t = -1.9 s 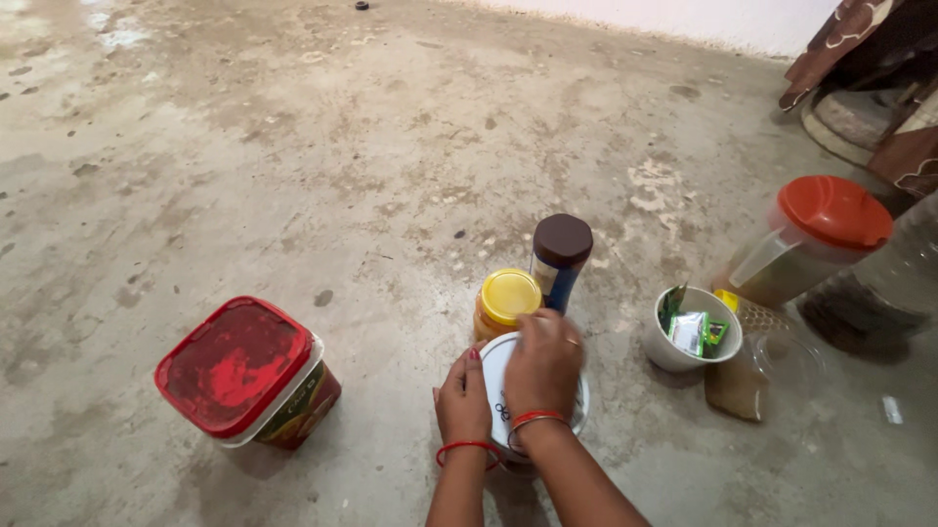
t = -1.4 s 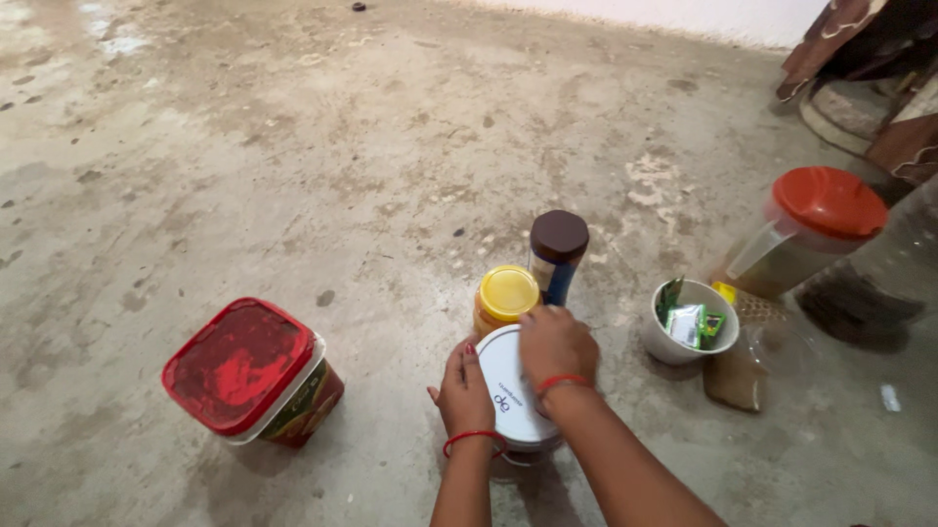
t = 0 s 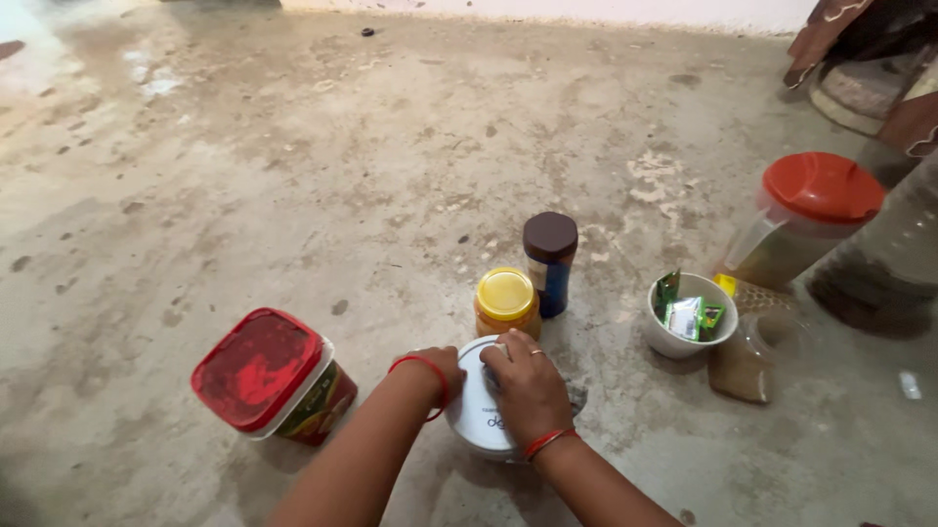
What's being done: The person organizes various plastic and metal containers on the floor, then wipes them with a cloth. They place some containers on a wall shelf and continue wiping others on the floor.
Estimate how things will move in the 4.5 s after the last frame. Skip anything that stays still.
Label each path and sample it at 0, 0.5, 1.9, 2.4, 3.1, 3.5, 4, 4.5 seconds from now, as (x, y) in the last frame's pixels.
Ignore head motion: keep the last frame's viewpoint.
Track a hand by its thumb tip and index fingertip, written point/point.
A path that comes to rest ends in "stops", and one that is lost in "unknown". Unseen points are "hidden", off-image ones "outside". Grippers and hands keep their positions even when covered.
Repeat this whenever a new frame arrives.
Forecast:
grey patterned cloth: (569, 398) (565, 381) (575, 381) (565, 369) (553, 385) (494, 368) (552, 410) (570, 398)
left hand: (460, 377)/(451, 368) (476, 350)/(475, 334) (480, 347)/(479, 337) (476, 347)/(470, 326) (453, 348)/(463, 340) (455, 346)/(464, 341) (431, 343)/(467, 340) (444, 338)/(473, 342)
right hand: (498, 372)/(488, 358) (496, 359)/(491, 348) (507, 361)/(499, 353) (491, 359)/(489, 337) (468, 385)/(470, 372) (492, 372)/(493, 361) (466, 413)/(468, 399) (511, 341)/(516, 329)

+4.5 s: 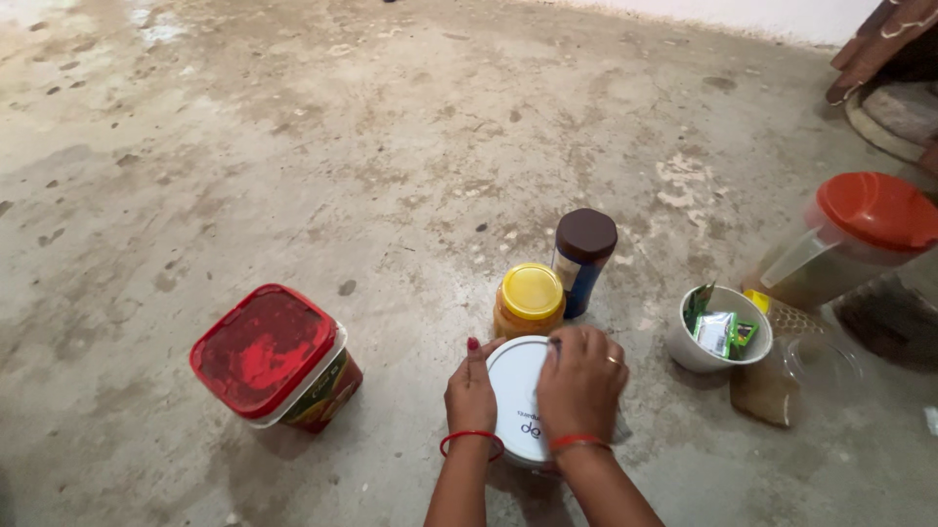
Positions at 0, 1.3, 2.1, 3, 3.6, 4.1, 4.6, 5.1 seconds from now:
white lidded paint bucket: (528, 401) (552, 413) (550, 418) (555, 414) (544, 441) (522, 438) (528, 490) (502, 463)
grey patterned cloth: (616, 422) (537, 337) (535, 334) (605, 419) (593, 385) (564, 387) (550, 433) (541, 436)
left hand: (474, 343)/(500, 349) (519, 347)/(514, 365) (515, 339)/(512, 360) (519, 355)/(510, 356) (513, 353)/(507, 380) (487, 352)/(488, 380) (480, 364)/(489, 403) (452, 382)/(471, 390)
right hand: (551, 353)/(559, 342) (522, 333)/(529, 331) (527, 331)/(537, 325) (595, 384)/(625, 380) (575, 361)/(586, 348) (551, 377)/(556, 357) (524, 428)/(534, 378) (522, 437)/(540, 403)

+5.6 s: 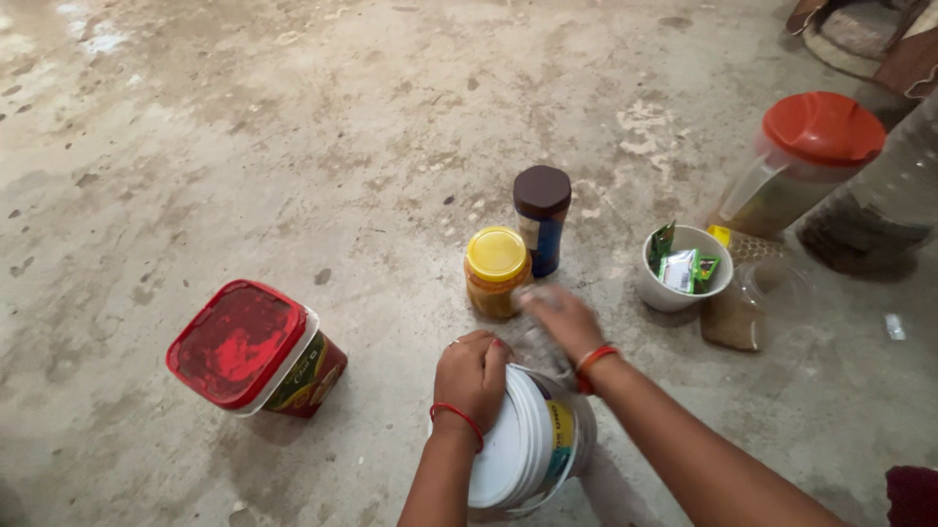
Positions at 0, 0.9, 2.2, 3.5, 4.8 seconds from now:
white lidded paint bucket: (522, 436) (510, 440) (537, 417) (512, 415) (523, 421)
grey patterned cloth: (536, 343) (570, 373) (561, 351) (535, 347) (520, 358)
left hand: (494, 343)/(502, 359) (428, 356)/(444, 384) (521, 325)/(537, 352) (460, 340)/(487, 356) (463, 343)/(484, 356)
right hand: (528, 301)/(530, 302) (560, 375)/(567, 364) (555, 352)/(557, 344) (531, 351)/(531, 335) (513, 359)/(515, 344)

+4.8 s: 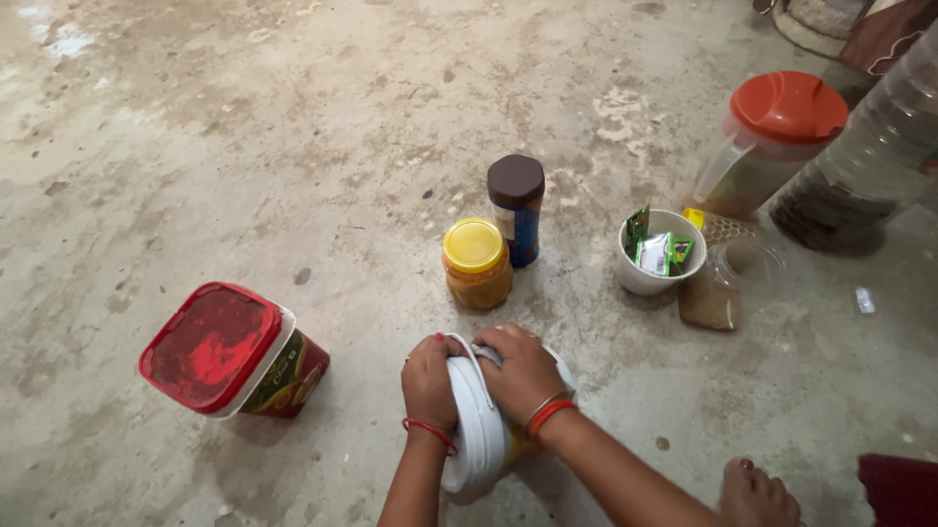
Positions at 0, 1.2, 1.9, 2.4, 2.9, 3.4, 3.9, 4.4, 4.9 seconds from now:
white lidded paint bucket: (495, 419) (497, 422) (531, 420) (505, 412) (538, 409) (511, 398) (526, 396) (507, 391) (514, 354)
grey patterned cloth: (491, 356) (558, 352) (551, 323) (573, 351) (566, 323) (578, 347) (566, 318) (571, 394) (600, 300)
left hand: (431, 344)/(455, 356) (428, 370)/(445, 373) (492, 381)/(495, 382) (436, 366)/(450, 371) (529, 366)/(517, 358) (436, 347)/(454, 360) (494, 342)/(493, 352) (436, 316)/(457, 345) (464, 304)/(451, 338)
right hand: (484, 357)/(486, 342) (538, 348)/(561, 342) (534, 326)/(561, 312) (559, 342)/(575, 341) (547, 318)/(573, 310) (566, 334)/(578, 335) (550, 314)/(559, 318) (562, 340)/(572, 338) (593, 277)/(612, 265)

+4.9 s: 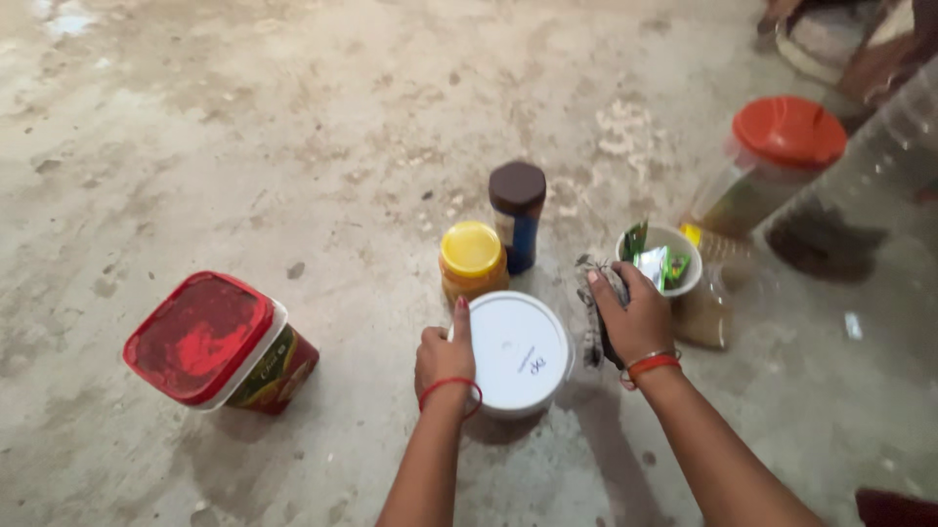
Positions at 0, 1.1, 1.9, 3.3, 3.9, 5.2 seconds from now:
white lidded paint bucket: (510, 354) (509, 353) (513, 350) (516, 407) (512, 421) (811, 424)
grey patterned cloth: (598, 305) (545, 340) (507, 379) (504, 318) (505, 339) (895, 378)
left hand: (464, 302)/(448, 336) (459, 309)/(472, 308) (461, 310)/(470, 316) (463, 305)/(474, 343) (464, 319)/(468, 354) (743, 310)/(735, 296)
right hand: (592, 281)/(611, 270) (485, 356)/(471, 339) (514, 395)/(504, 375) (490, 335)/(495, 315) (522, 308)/(526, 323) (870, 372)/(874, 377)

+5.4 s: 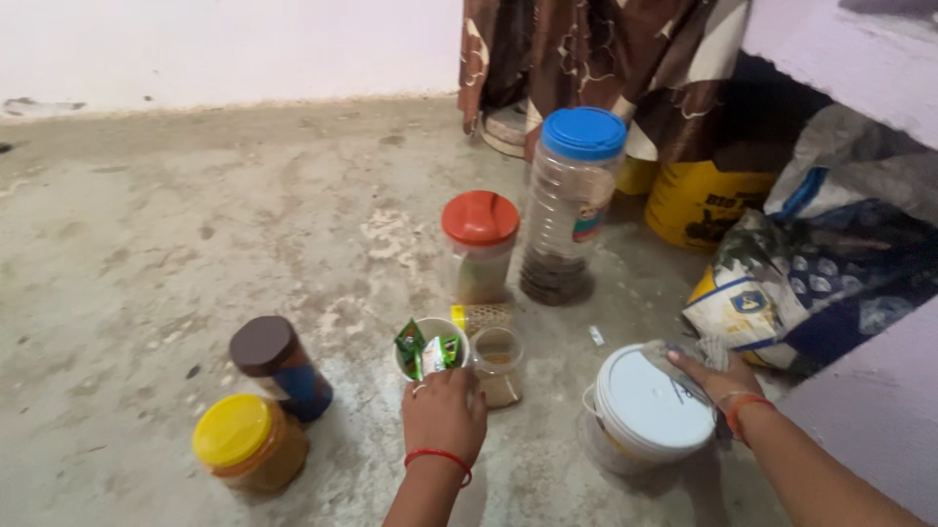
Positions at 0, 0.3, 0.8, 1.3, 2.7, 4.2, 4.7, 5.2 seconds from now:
white lidded paint bucket: (648, 410) (620, 402) stops
grey patterned cloth: (689, 360) (634, 316) (495, 342) (361, 391) (258, 431) (260, 405) (252, 403) hidden
clear jar of brown powder: (497, 367) (488, 365) (481, 403) (359, 477) outside outside outside (282, 519)
left hand: (480, 394)/(471, 384) (501, 390)/(493, 359) (473, 355)/(464, 368) (317, 382)/(329, 418) (184, 433)/(193, 489) (200, 418)/(212, 476) (203, 413)/(215, 471) (152, 438)/(170, 497)
right hand: (671, 353)/(709, 357) (627, 318)/(644, 298) (492, 330)/(515, 304) (349, 386)/(368, 360) (266, 399)/(244, 420) (263, 419)/(277, 398) (258, 422)/(268, 399) (282, 399)/(244, 440)

